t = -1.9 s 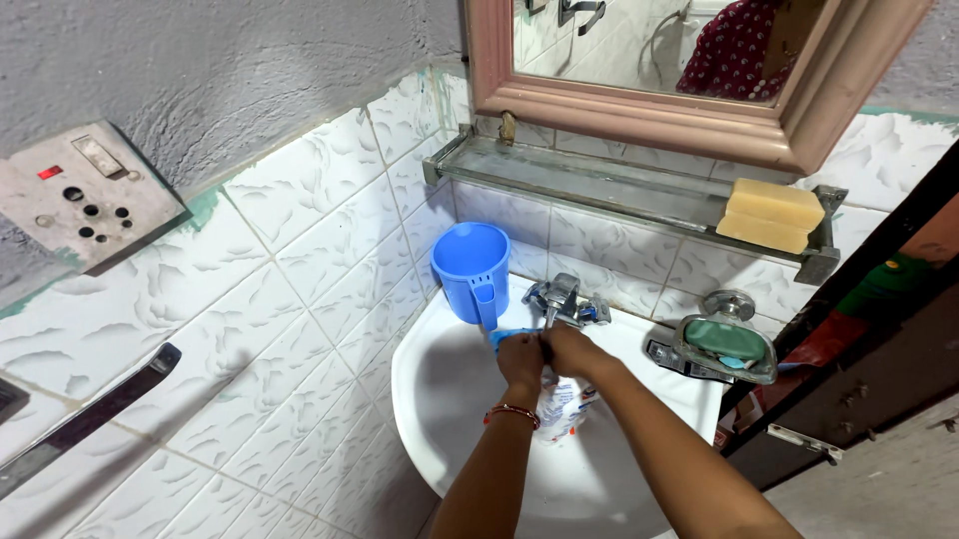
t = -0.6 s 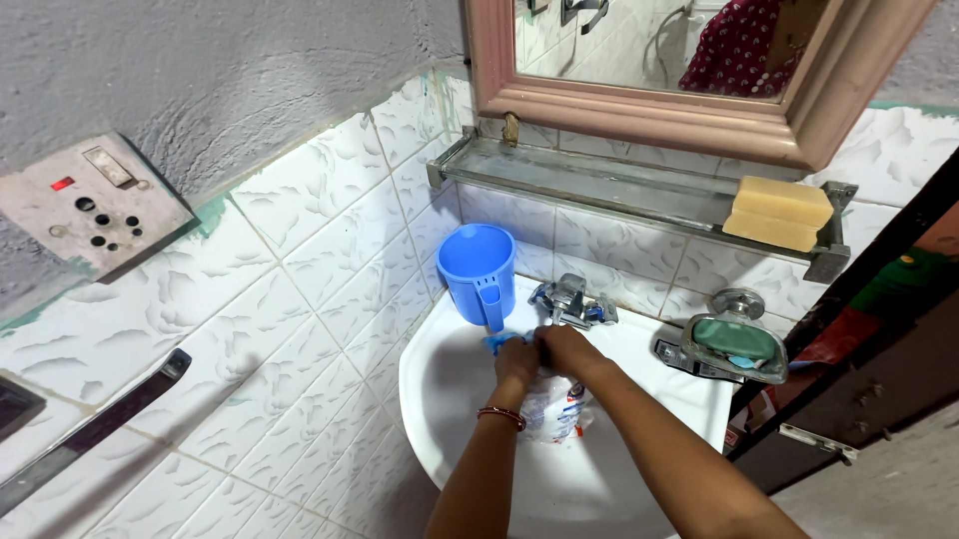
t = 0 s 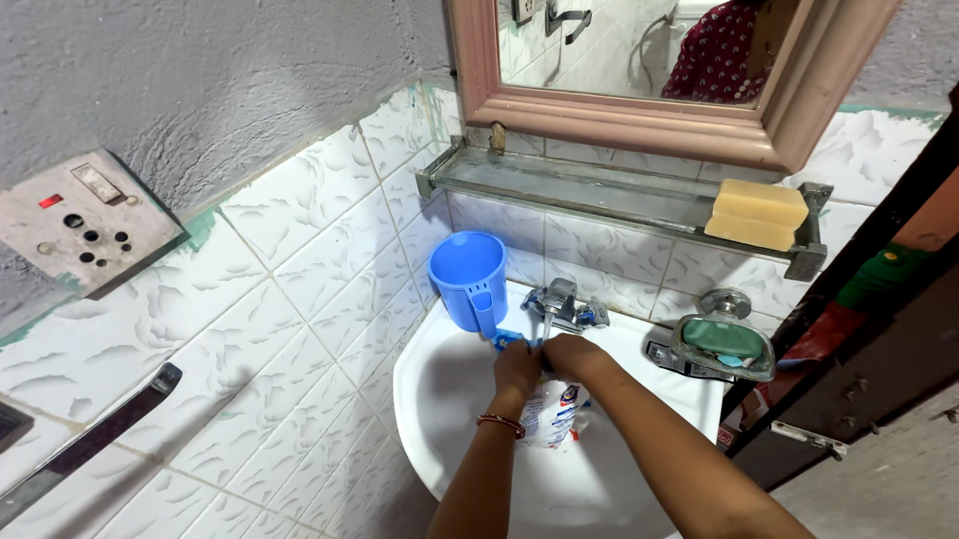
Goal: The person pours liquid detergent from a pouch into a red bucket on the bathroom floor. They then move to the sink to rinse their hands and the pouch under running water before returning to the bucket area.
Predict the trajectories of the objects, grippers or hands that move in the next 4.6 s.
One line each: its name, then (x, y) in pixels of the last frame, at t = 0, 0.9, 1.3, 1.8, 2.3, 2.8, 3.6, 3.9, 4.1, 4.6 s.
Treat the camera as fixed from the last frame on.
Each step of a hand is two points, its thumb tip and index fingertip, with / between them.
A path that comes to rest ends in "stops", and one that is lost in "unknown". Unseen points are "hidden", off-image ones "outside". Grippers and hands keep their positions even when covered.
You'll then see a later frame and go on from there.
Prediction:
orange and white Tide pouch: (553, 412) (556, 414) (556, 420) (554, 416) (549, 418) (561, 412) (546, 424) (552, 402) (544, 381) (603, 514)
blue detergent pouch: (511, 341) (501, 365) (503, 363) (491, 370) (498, 370) (505, 366) (504, 373) (500, 364) (489, 363) (535, 537)
left hand: (536, 345)/(530, 358) (548, 367)/(550, 357) (553, 361)/(553, 360) (529, 367)/(530, 353) (551, 368)/(552, 382) (552, 389)/(548, 380) (524, 391)/(522, 390) (518, 383)/(523, 381) (503, 374)/(510, 375) (580, 505)/(575, 500)
right hand: (551, 370)/(553, 366) (549, 353)/(550, 352) (571, 372)/(570, 370) (540, 346)/(550, 357) (544, 352)/(555, 358) (568, 340)/(564, 334) (578, 331)/(612, 324) (573, 353)/(577, 359) (575, 349)/(569, 360) (600, 488)/(587, 460)

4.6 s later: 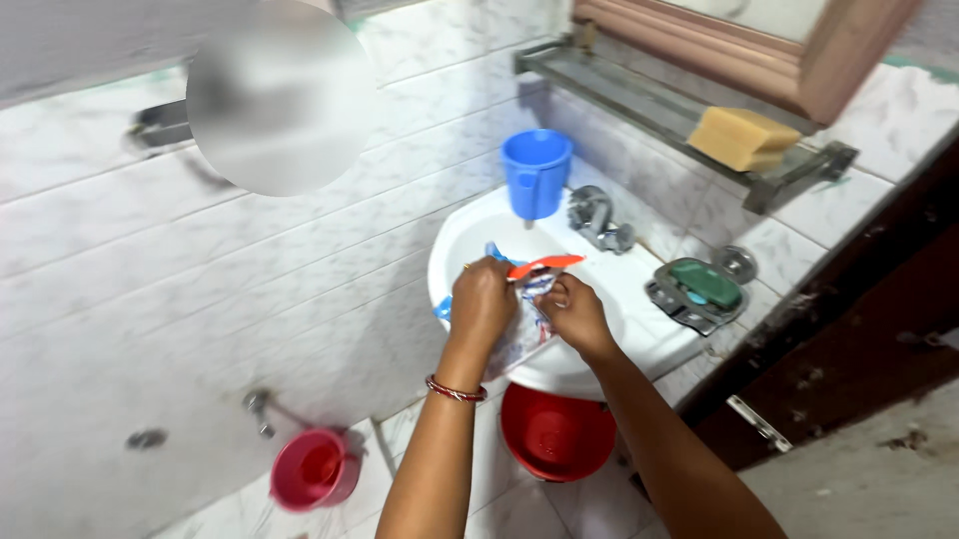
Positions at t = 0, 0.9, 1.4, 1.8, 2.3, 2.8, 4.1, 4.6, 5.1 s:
orange and white Tide pouch: (529, 310) (507, 496) (541, 524) (539, 517) (544, 518) outside outside outside outside
blue detergent pouch: (469, 284) (446, 498) (492, 531) (496, 515) (503, 508) outside outside outside outside
red plastic bucket: (557, 430) (557, 430) (557, 430) (557, 430) (560, 445) outside outside outside outside
left hand: (509, 282)/(507, 278) (488, 485)/(489, 478) (524, 518)/(527, 510) (520, 516)/(526, 507) (525, 517)/(528, 512) outside outside outside outside
right hand: (539, 300)/(542, 286) (515, 486)/(515, 466) (551, 517)/(551, 495) (552, 506)/(555, 478) (566, 508)/(563, 501) outside outside outside outside

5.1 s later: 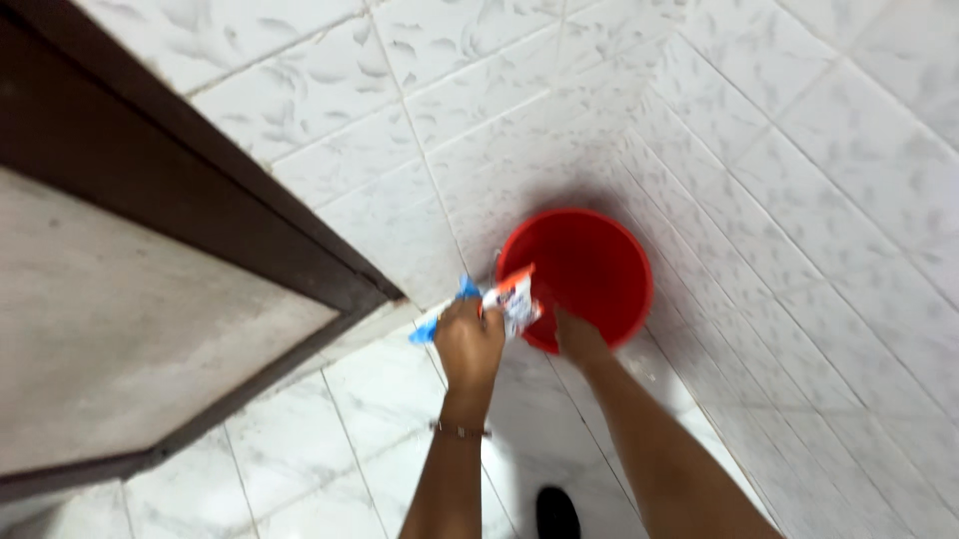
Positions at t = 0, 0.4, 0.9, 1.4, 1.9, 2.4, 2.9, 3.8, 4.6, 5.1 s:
orange and white Tide pouch: (514, 302) (522, 297) (559, 301) (557, 290) (567, 263) (556, 175) (506, 165) (534, 222) (496, 184) (514, 183)
blue detergent pouch: (447, 314) (446, 313) (456, 329) (479, 302) (503, 241) (469, 285) (470, 272) (462, 243) (426, 224) (508, 295)
left hand: (490, 306)/(482, 308) (495, 305)/(492, 300) (533, 270)/(526, 267) (568, 236)/(551, 238) (490, 200)/(490, 215) (464, 244)/(476, 238) (478, 230)/(477, 233) (505, 229)/(470, 212) (533, 246)/(488, 198) (500, 197)/(504, 196)
right hand: (558, 328)/(556, 303) (554, 294)/(566, 259) (600, 304)/(576, 280) (531, 318)/(568, 212) (606, 224)/(627, 178) (620, 162)/(619, 117) (556, 136)/(550, 94) (563, 135)/(558, 106) (489, 168)/(494, 150) (595, 198)/(607, 210)

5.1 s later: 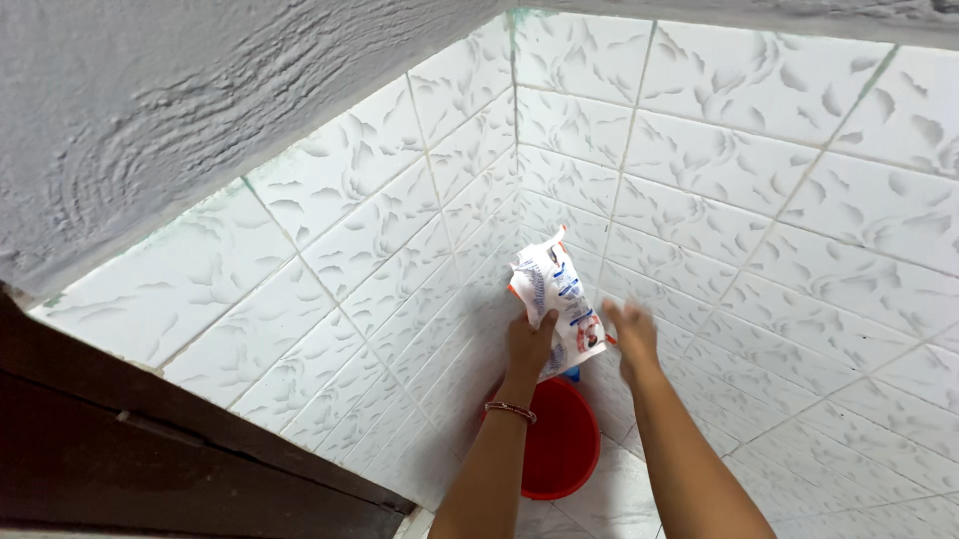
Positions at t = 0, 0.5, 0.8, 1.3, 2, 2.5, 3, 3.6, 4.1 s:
orange and white Tide pouch: (557, 302) (586, 314) (613, 332) (618, 361) (581, 341) (581, 340) (595, 367) (554, 382) (510, 316)
blue detergent pouch: (569, 373) (548, 373) (538, 373) (518, 350) (522, 356) (530, 352) (555, 341) (574, 364) (568, 342)
left hand: (553, 312)/(550, 311) (572, 326)/(566, 315) (544, 343)/(540, 347) (523, 343)/(521, 342) (527, 345)/(524, 345) (535, 340)/(532, 338) (551, 321)/(556, 315) (572, 336)/(586, 333) (555, 336)/(524, 295)
right hand: (604, 303)/(611, 309) (626, 331)/(603, 321) (673, 348)/(660, 333) (667, 362)/(657, 359) (595, 334)/(594, 329) (611, 329)/(608, 320) (617, 360)/(631, 327) (590, 363)/(582, 353) (599, 347)/(581, 341)

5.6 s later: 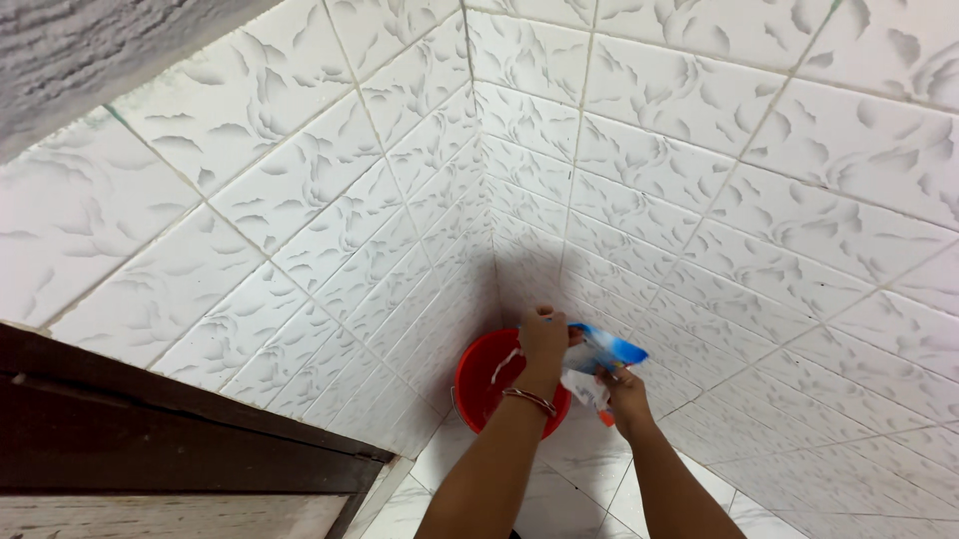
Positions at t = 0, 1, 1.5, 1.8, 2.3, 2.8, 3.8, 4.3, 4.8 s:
orange and white Tide pouch: (587, 389) (611, 295) (593, 288) (605, 300) (623, 312) (563, 290) (518, 283) (537, 336) (677, 308)
blue detergent pouch: (602, 349) (532, 328) (519, 334) (517, 327) (527, 313) (486, 308) (504, 303) (488, 312) (590, 312)
left hand: (560, 316)/(555, 307) (500, 343)/(506, 343) (484, 353)/(497, 345) (481, 344)/(490, 330) (500, 321)/(501, 322) (471, 325)/(466, 312) (520, 304)/(534, 314) (517, 333)/(522, 335) (609, 288)/(594, 309)
right hand: (601, 369)/(595, 370) (569, 312)/(564, 299) (555, 313)/(545, 298) (560, 308)/(556, 301) (567, 299)/(571, 297) (594, 299)/(579, 280) (556, 333)/(543, 314) (561, 390)/(556, 364) (716, 359)/(713, 339)

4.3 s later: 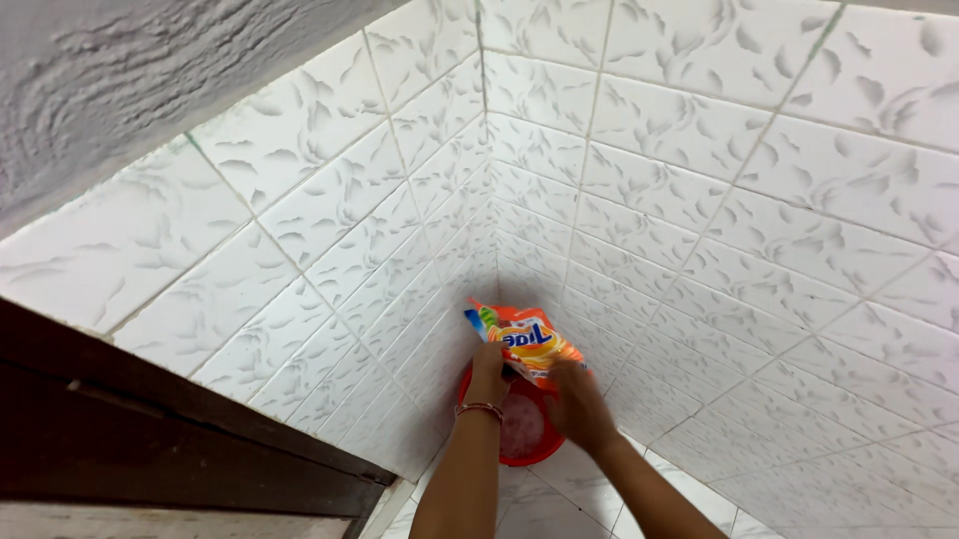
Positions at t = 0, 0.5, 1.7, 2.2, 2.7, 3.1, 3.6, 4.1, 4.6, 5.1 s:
orange and white Tide pouch: (526, 343) (660, 311) (914, 428) (953, 523) outside outside outside outside outside outside
blue detergent pouch: (477, 320) (577, 318) (904, 384) outside outside outside outside outside outside outside
left hand: (506, 340)/(511, 342) (594, 294)/(580, 314) (892, 428)/(881, 430) (934, 484)/(919, 481) (951, 431)/(943, 426) outside outside outside outside unknown
right hand: (551, 396)/(545, 370) (699, 359)/(696, 340) (848, 469)/(868, 458) outside outside outside outside outside outside outside

